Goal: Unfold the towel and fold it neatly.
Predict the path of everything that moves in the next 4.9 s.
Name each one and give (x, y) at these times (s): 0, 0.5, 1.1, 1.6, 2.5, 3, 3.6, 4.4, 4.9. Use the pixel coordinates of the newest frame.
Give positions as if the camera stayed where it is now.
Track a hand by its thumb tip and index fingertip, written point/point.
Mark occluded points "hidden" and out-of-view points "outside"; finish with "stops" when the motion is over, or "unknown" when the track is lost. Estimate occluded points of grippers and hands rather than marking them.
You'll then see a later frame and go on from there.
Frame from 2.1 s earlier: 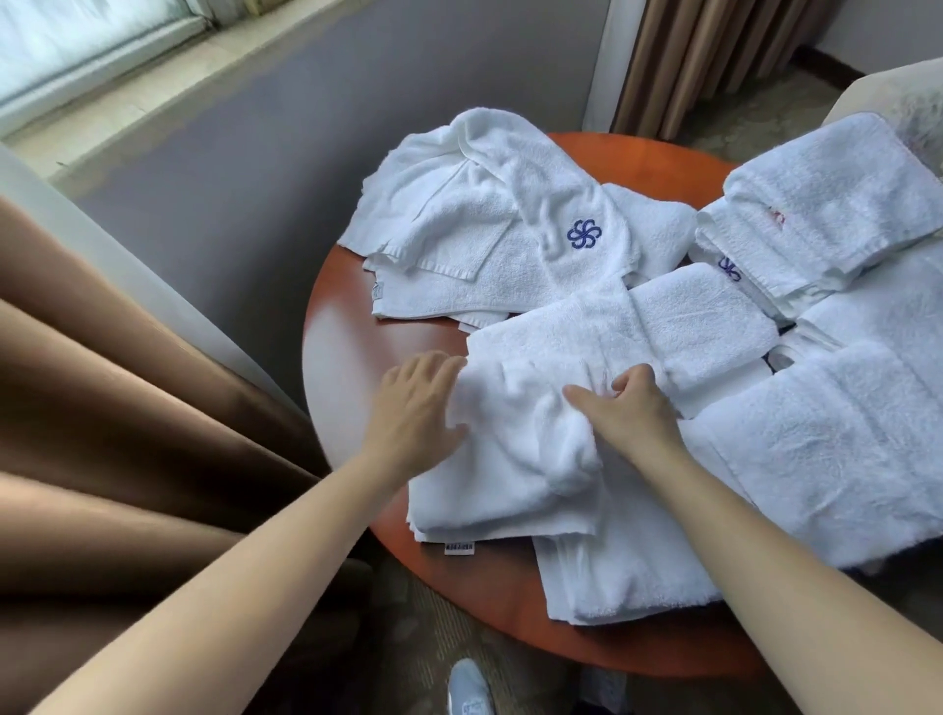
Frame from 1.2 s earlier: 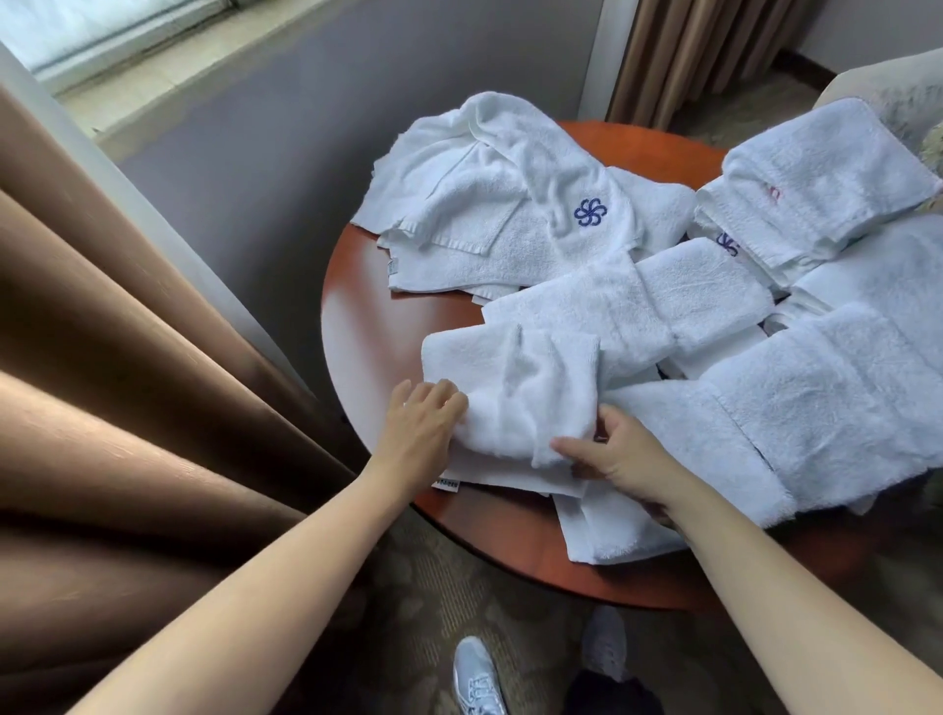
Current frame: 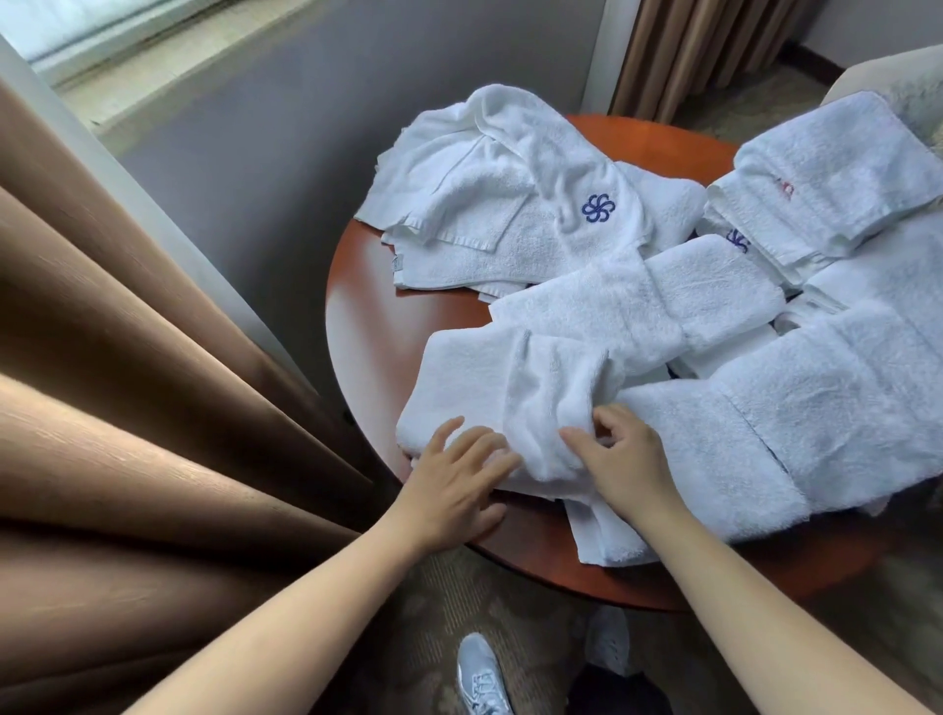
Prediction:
white towel with label: (504, 405) (518, 414) (527, 396) (522, 396) (674, 421) (936, 411) (785, 236) (779, 246) (696, 177)
left hand: (500, 500)/(511, 457) (489, 492)/(500, 445) (521, 379)/(510, 335) (476, 362)/(440, 357) (527, 397)/(535, 385) (678, 380)/(662, 373) (669, 281)/(643, 268) (666, 279)/(644, 251) (539, 229)/(531, 210)
right hand: (560, 427)/(580, 443) (562, 493)/(593, 503) (594, 389)/(600, 398) (557, 413)/(563, 407) (665, 386)/(630, 386) (826, 381)/(784, 365) (763, 252)/(756, 240) (704, 233)/(705, 221) (612, 224)/(636, 214)

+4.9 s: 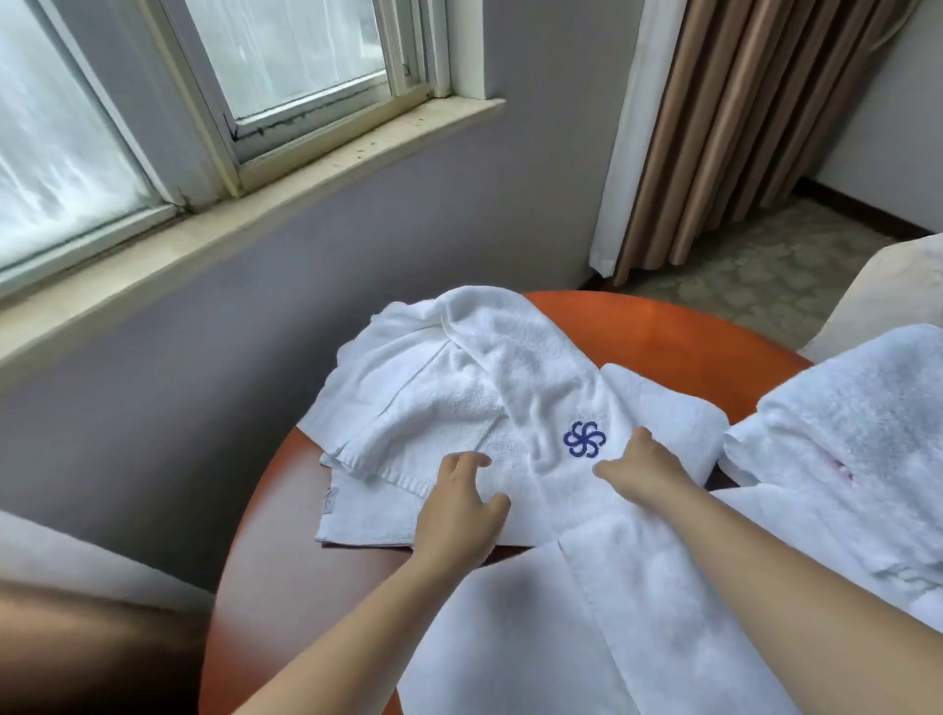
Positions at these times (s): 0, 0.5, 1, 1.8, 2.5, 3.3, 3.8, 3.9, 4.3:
white towel with blue flower: (538, 391) (518, 358) (515, 505) outside outside outside outside outside outside
left hand: (495, 490)/(489, 454) (488, 418)/(523, 445) (528, 582)/(536, 562) outside outside outside unknown
right hand: (600, 465)/(633, 445) (546, 388)/(531, 375) (618, 664)/(594, 611) outside (618, 688)/(666, 680) outside outside unknown

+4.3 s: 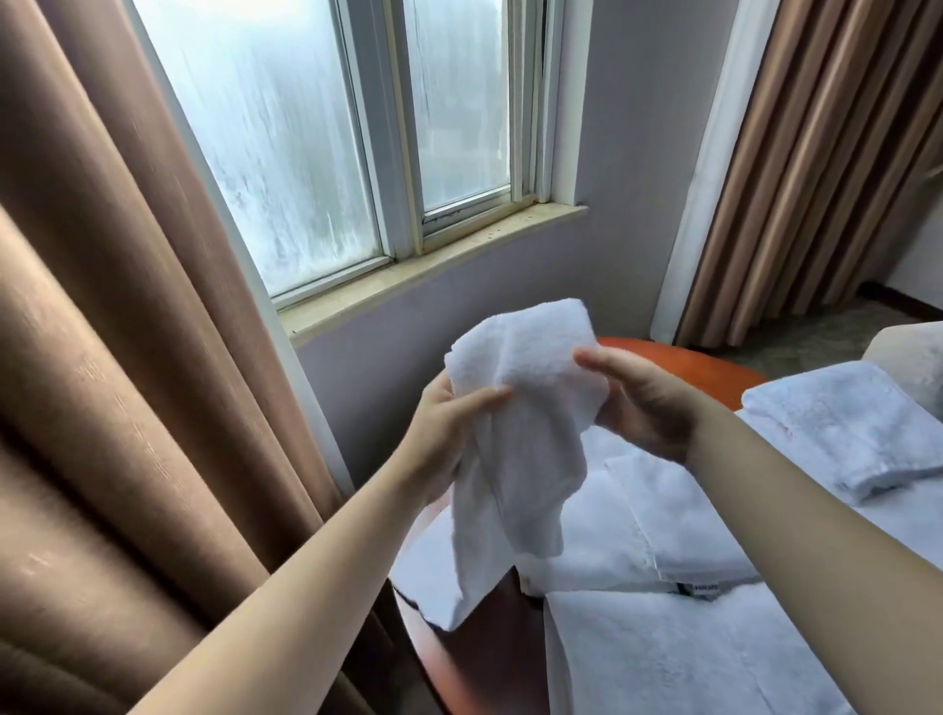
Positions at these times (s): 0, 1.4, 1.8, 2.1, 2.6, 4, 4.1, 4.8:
white towel with blue flower: (519, 427) (510, 427) (528, 448) (510, 441) (533, 455) (533, 421) (533, 418) (557, 502)
left hand: (513, 396)/(513, 370) (474, 356)/(464, 352) (460, 342)/(471, 331) (443, 322)/(451, 308) (491, 358)/(432, 307) (496, 369)/(485, 323) (506, 367)/(488, 339) (527, 366)/(532, 356)
right hand: (555, 363)/(534, 350) (541, 316)/(517, 306) (531, 389)/(514, 330) (540, 383)/(517, 344) (543, 347)/(536, 310) (575, 338)/(575, 326) (581, 329)/(585, 323) (593, 364)/(566, 360)

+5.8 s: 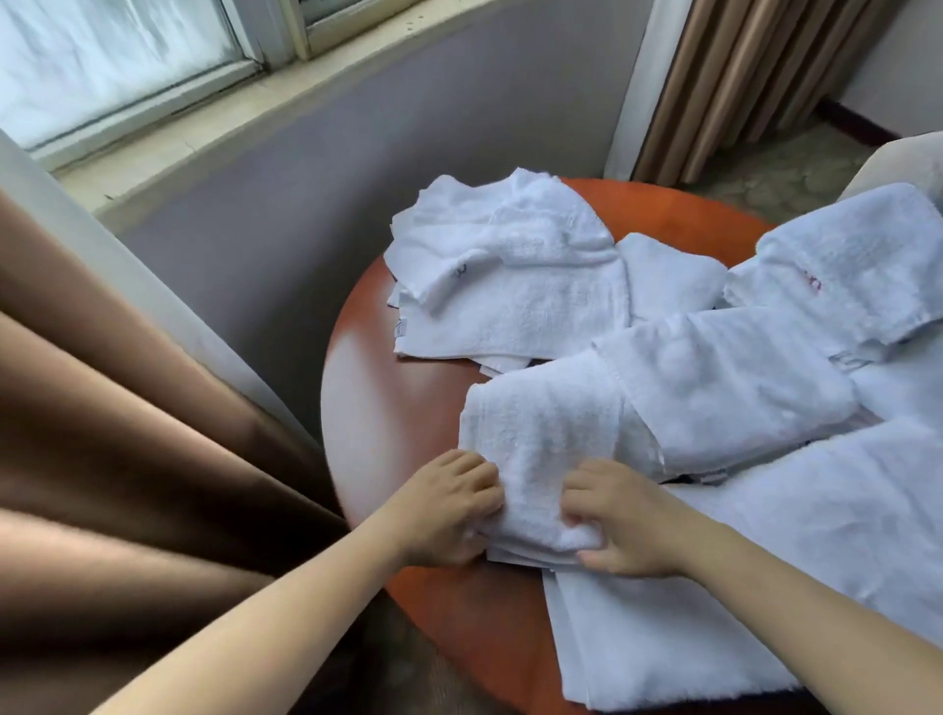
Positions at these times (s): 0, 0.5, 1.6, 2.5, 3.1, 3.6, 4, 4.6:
white towel with blue flower: (538, 457) (539, 459) (585, 424) stops
plain folded white towel: (670, 277) (670, 277) (667, 275) (705, 238) (730, 374) (737, 407) (713, 376) (713, 376)
white towel with small emblem: (508, 280) (508, 280) (508, 280) (508, 280) (508, 280) (508, 280) (515, 278) (519, 241)
left hand: (488, 521)/(482, 509) (523, 463)/(512, 460) (605, 325)/(581, 287) (703, 238)/(695, 172) (708, 364)/(662, 349) (642, 320)/(646, 300) (457, 340)/(416, 339) (579, 314)/(536, 247)
right hand: (581, 544)/(585, 527) (564, 467)/(588, 443) (653, 283)/(673, 300) (763, 213)/(742, 156) (776, 347)/(790, 328) (696, 301)/(687, 308) (574, 319)/(603, 312) (564, 223)/(570, 213)

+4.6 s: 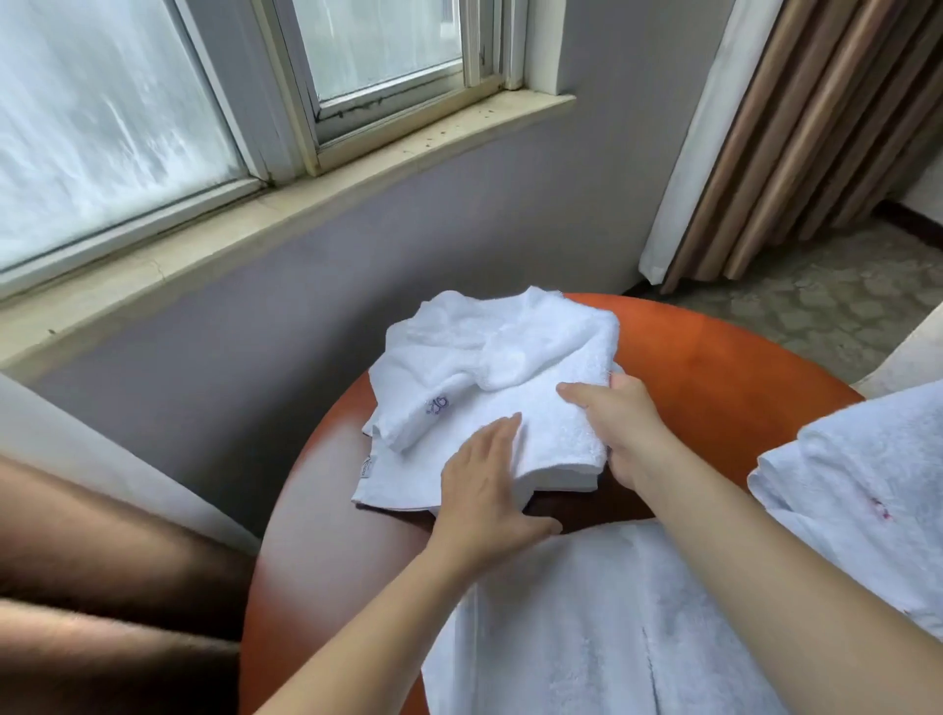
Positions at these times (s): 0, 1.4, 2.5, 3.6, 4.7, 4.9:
white towel with small emblem: (501, 398) (396, 643) outside (189, 643) (607, 628) (608, 599)
left hand: (560, 511)/(518, 413) outside (280, 683)/(328, 608) outside/(106, 296) (538, 496)/(510, 469) (598, 549)/(590, 498)
right hand: (552, 389)/(561, 377) (577, 563)/(579, 541) (364, 609)/(327, 635) (268, 459)/(324, 374) (662, 458)/(674, 425) (659, 437)/(664, 407)

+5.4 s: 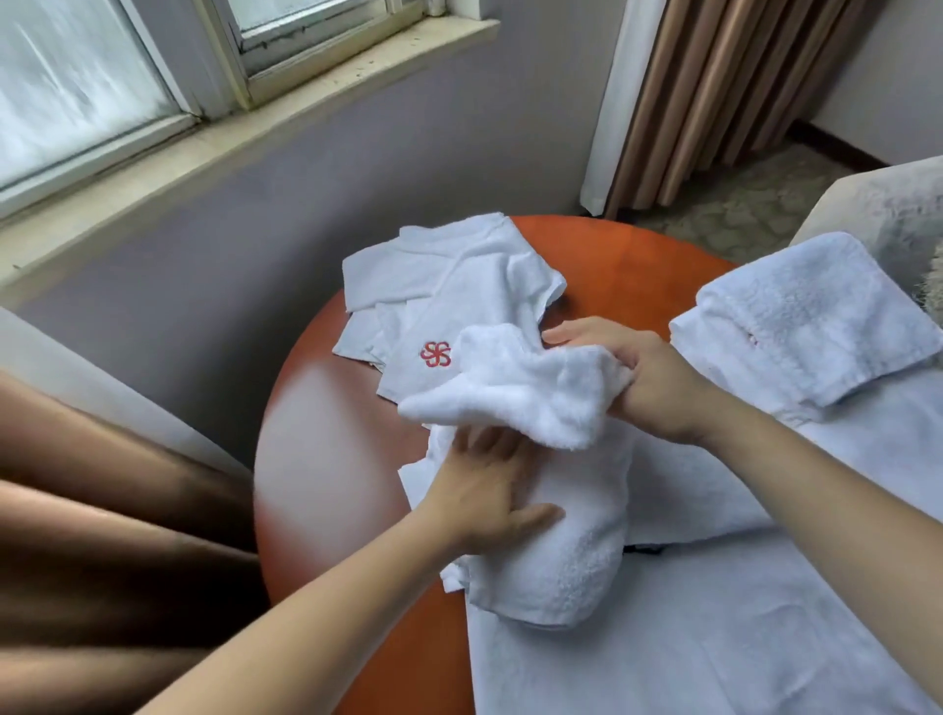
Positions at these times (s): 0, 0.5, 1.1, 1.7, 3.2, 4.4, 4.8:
white towel with small emblem: (538, 464) (528, 522) (540, 509) (554, 526) (846, 564) (830, 578) (810, 579)
left hand: (557, 504)/(547, 427) (475, 504)/(456, 516) (517, 531)/(486, 441) (509, 539)/(500, 447) (856, 585)/(751, 501) (787, 613)/(811, 632) (765, 629)/(771, 658)
right hand: (559, 389)/(544, 365) (625, 570)/(570, 585) (559, 555)/(601, 431) (567, 525)/(611, 473) (874, 553)/(849, 529) (928, 619)/(917, 645) (886, 646)/(884, 645)

